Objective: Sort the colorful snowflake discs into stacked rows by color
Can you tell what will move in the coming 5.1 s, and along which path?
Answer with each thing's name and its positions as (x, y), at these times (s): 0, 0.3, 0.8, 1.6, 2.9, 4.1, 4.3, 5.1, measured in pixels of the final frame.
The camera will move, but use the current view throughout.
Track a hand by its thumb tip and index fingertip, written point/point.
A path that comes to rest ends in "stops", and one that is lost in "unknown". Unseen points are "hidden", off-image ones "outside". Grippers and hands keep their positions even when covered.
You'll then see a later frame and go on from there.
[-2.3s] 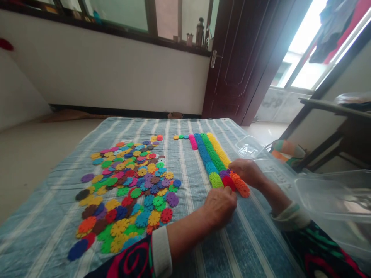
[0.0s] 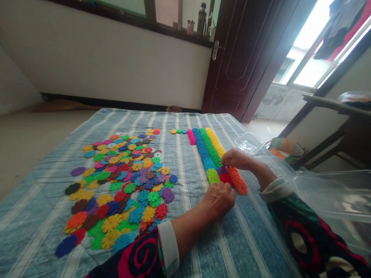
purple snowflake disc: (221, 170) (222, 169) (223, 170) (221, 171) (221, 178) stops
left hand: (231, 194)/(229, 197) (230, 194)/(228, 197) (230, 193)/(228, 197) (231, 194)/(228, 197) (231, 193)/(229, 195) (235, 199)/(232, 201) (232, 211)/(227, 218) (83, 219)/(86, 222)
right hand: (227, 163)/(222, 167) (225, 164)/(221, 169) (223, 165)/(219, 169) (224, 169)/(219, 173) (226, 175)/(225, 176) (220, 171)/(217, 173) (215, 171)/(212, 175) (170, 206)/(165, 207)

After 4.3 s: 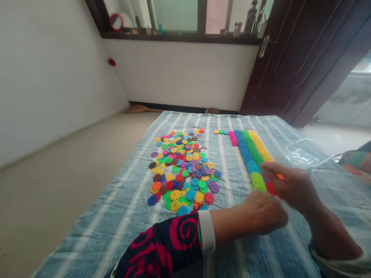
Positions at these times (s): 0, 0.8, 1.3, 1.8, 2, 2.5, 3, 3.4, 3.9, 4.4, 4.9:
left hand: (279, 215)/(272, 220) (160, 182)/(161, 185) (162, 180)/(163, 183) (163, 177)/(164, 182) (169, 181)/(172, 179) (170, 181)/(176, 178) (168, 175)/(173, 170) (165, 169)/(171, 167) (193, 196)/(192, 194) (182, 180)/(184, 176) (179, 163)/(179, 166)
right hand: (265, 169)/(259, 172) (216, 191)/(211, 191) stops

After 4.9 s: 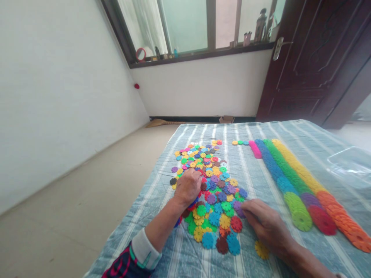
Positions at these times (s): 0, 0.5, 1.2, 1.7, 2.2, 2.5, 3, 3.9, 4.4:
pink snowflake disc: hidden (203, 182) (204, 184) (206, 173) (248, 156) (256, 151) (255, 151) (260, 154) (260, 154)
left hand: (200, 178)/(200, 181) (200, 186)/(200, 189) (201, 184)/(202, 184) (204, 172)/(204, 175) (245, 156)/(247, 157) (252, 152)/(255, 152) (251, 151)/(252, 150) (231, 173)/(232, 176) (212, 213)/(210, 216)
right hand: (245, 210)/(240, 213) (244, 210)/(239, 211) (244, 210)/(238, 210) (242, 204)/(239, 211) (244, 199)/(239, 204) (244, 198)/(239, 202) (244, 198)/(239, 202) (247, 199)/(241, 200) (247, 201)/(243, 203)

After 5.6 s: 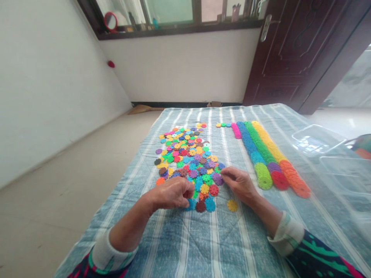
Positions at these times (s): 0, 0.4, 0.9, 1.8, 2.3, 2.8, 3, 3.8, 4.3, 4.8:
light blue snowflake disc: (191, 205) (191, 205) (191, 184) (223, 125) (227, 124) (226, 123) (226, 123) (229, 125) stops
left hand: (184, 206)/(186, 205) (182, 204)/(184, 206) (185, 190)/(182, 190) (221, 126)/(223, 126) (223, 124)/(226, 123) (222, 125)/(224, 122) (223, 126)/(224, 123) (203, 147)/(203, 152) (196, 182)/(195, 188) (207, 208)/(210, 203)

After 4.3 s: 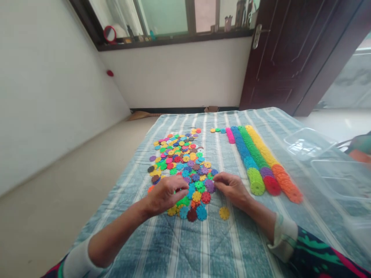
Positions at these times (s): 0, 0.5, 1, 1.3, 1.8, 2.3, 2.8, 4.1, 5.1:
light blue snowflake disc: (202, 213) (202, 213) (202, 213) (201, 206) (211, 142) (222, 130) stops
left hand: (187, 190)/(187, 197) (199, 217)/(203, 212) (201, 215)/(202, 215) (199, 208)/(199, 210) (208, 142)/(211, 141) (219, 129)/(223, 128) (218, 130)/(220, 128) (212, 134)/(213, 137) (188, 195)/(188, 195)

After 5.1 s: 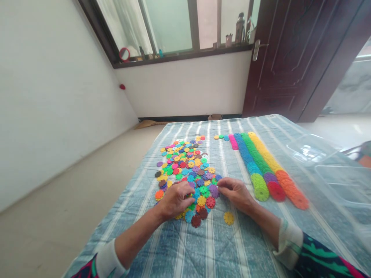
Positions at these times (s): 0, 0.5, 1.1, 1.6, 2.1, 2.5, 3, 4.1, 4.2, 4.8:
light blue snowflake disc: (197, 193) (197, 193) (197, 191) (197, 191) (197, 183) (218, 148) (225, 136) (226, 135) (226, 135) (228, 137)
left hand: (193, 199)/(194, 200) (195, 198)/(192, 199) (195, 193)/(197, 193) (194, 196)/(194, 195) (195, 185)/(192, 186) (216, 150)/(215, 150) (222, 137)/(224, 137) (222, 138)/(224, 136) (222, 138)/(224, 137) (208, 168)/(208, 172)

